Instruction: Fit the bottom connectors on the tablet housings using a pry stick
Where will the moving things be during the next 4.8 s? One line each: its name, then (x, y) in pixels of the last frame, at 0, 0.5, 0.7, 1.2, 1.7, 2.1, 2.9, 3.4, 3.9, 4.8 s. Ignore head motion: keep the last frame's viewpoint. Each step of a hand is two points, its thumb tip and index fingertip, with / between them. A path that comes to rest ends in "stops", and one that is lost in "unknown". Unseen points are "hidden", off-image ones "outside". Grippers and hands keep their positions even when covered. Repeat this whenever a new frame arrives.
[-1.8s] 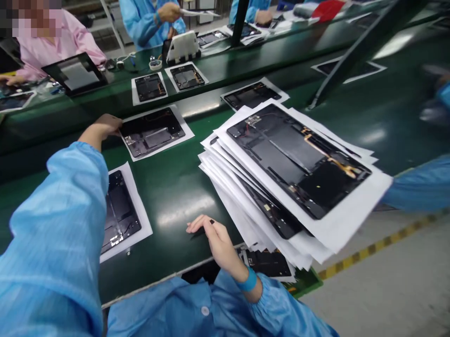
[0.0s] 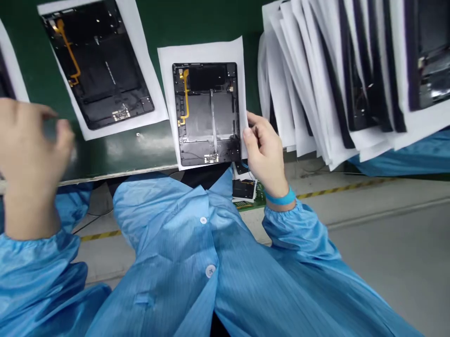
black tablet housing on white sheet: (206, 114) (205, 112) (205, 112) (192, 92) (188, 91) (191, 89) stops
black tablet housing on white sheet: (97, 64) (89, 36) (98, 41) (91, 66) stops
thin black pry stick: (253, 130) (279, 141) (269, 133) (245, 114) (250, 114) (231, 124) (222, 129) (221, 130) stops
right hand: (248, 127)/(240, 141) (296, 130)/(263, 148) unknown

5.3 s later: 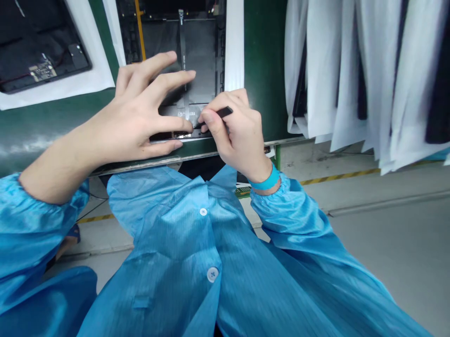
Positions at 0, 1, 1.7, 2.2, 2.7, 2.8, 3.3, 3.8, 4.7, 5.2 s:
black tablet housing on white sheet: (176, 51) (175, 50) hidden hidden (164, 62) (173, 55) (167, 54) (166, 56) (198, 151) (193, 182)
thin black pry stick: (213, 118) (222, 104) hidden hidden (234, 100) (247, 96) (238, 102) (259, 95) (255, 172) (232, 186)
right hand: (204, 113)/(198, 127) (216, 87)/(210, 114) unknown

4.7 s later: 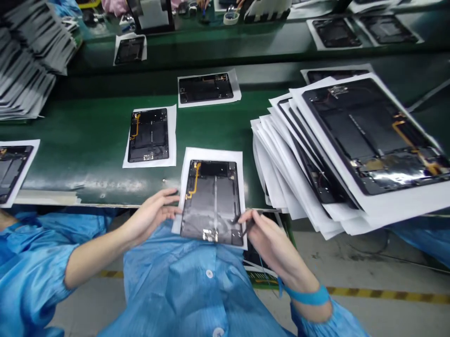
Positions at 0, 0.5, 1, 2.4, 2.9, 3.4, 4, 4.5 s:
black tablet housing on white sheet: (212, 201) (205, 224) (106, 166) (82, 139) stops
black tablet housing on white sheet: (205, 88) (205, 88) (205, 88) (181, 95) (168, 72) (251, 109) (206, 174) (207, 173)
thin black pry stick: (243, 220) (231, 234) (187, 220) (227, 183) (232, 173) (207, 189) (239, 172) (241, 174)
left hand: (175, 198)/(177, 190) (186, 217)/(189, 209) (89, 170)/(94, 162) (169, 80)/(164, 79) (151, 44)/(151, 49) (180, 109)/(194, 116) (180, 192)/(181, 181) (189, 197)/(191, 182)
right hand: (250, 208)/(238, 221) (238, 227)/(226, 236) (183, 213)/(173, 226) (221, 182)/(212, 185) (231, 166)/(216, 183) (214, 170)/(208, 179) (232, 164)/(235, 181) (245, 162)/(234, 175)

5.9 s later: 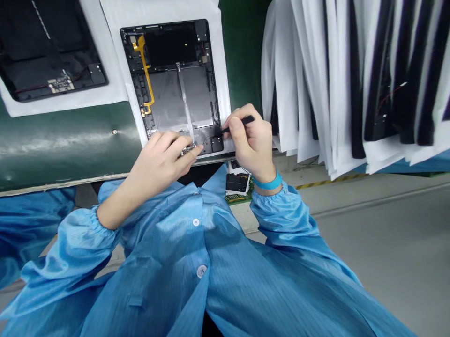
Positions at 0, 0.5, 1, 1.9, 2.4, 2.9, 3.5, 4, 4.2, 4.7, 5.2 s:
thin black pry stick: (235, 125) (234, 129) (226, 138) (220, 139) (219, 140) (224, 138) (222, 140) (219, 140) (219, 139) (217, 142) (218, 138)
left hand: (192, 155)/(199, 147) (187, 157)/(199, 147) (172, 173)/(159, 155) (167, 155)/(169, 145) (184, 159)/(195, 154) (191, 157)/(191, 150) (187, 155)/(195, 151) (186, 154)/(196, 152) (185, 154)/(198, 153) (185, 153)/(195, 150) (187, 155)/(190, 150)
right hand: (233, 119)/(223, 130) (231, 124)/(221, 137) (220, 132)/(212, 144) (216, 135)/(210, 147) (213, 137)/(209, 146) (219, 135)/(212, 143) (217, 137)/(211, 144) (215, 137)/(209, 144) (215, 137)/(209, 144) (210, 141)/(205, 146) (214, 136)/(206, 143)

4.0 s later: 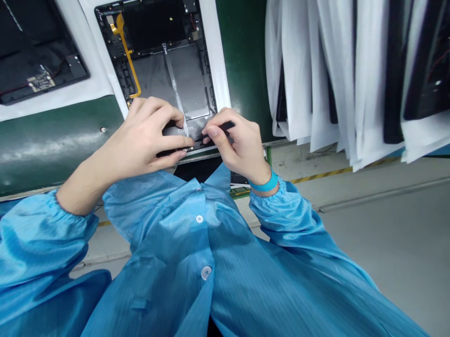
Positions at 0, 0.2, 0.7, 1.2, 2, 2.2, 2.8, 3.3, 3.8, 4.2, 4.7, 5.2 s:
thin black pry stick: (214, 132) (215, 131) (212, 134) (213, 130) (221, 124) (218, 127) (214, 127) (218, 124) (217, 126) (217, 126) (217, 125) (216, 129)
right hand: (209, 129)/(205, 137) (208, 129)/(205, 137) (203, 134)/(200, 139) (207, 128)/(201, 136) (220, 117)/(210, 129) (213, 124)/(205, 134) (208, 126)/(203, 134) (212, 122)/(207, 133) (212, 123)/(206, 134) (209, 124)/(204, 135) (212, 122)/(206, 134) (208, 129)/(203, 136)

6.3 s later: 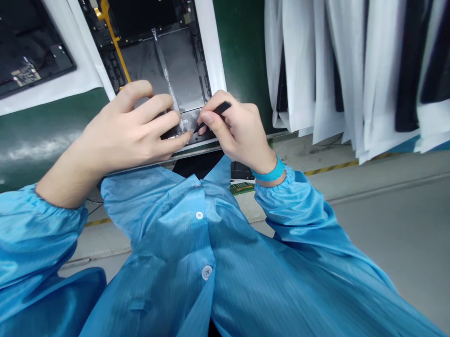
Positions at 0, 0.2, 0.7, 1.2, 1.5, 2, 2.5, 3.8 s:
black tablet housing on white sheet: (150, 64) (150, 62) (152, 62) (151, 61) (154, 64) (163, 67) (159, 62) (158, 66)
thin black pry stick: (211, 116) (210, 112) (212, 113) (218, 110) (226, 106) (231, 104) (236, 104) (221, 111)
left hand: (180, 143)/(184, 137) (186, 142)/(182, 137) (177, 125)/(183, 136) (190, 127)/(179, 133) (188, 124)/(179, 131) (190, 126)/(178, 130) (182, 129)/(178, 129) (185, 133)/(185, 135)
right hand: (200, 113)/(199, 127) (197, 106)/(200, 122) (203, 104)/(203, 124) (213, 97)/(209, 120) (220, 93)/(213, 114) (193, 109)/(209, 119) (232, 83)/(224, 111) (213, 99)/(207, 118)

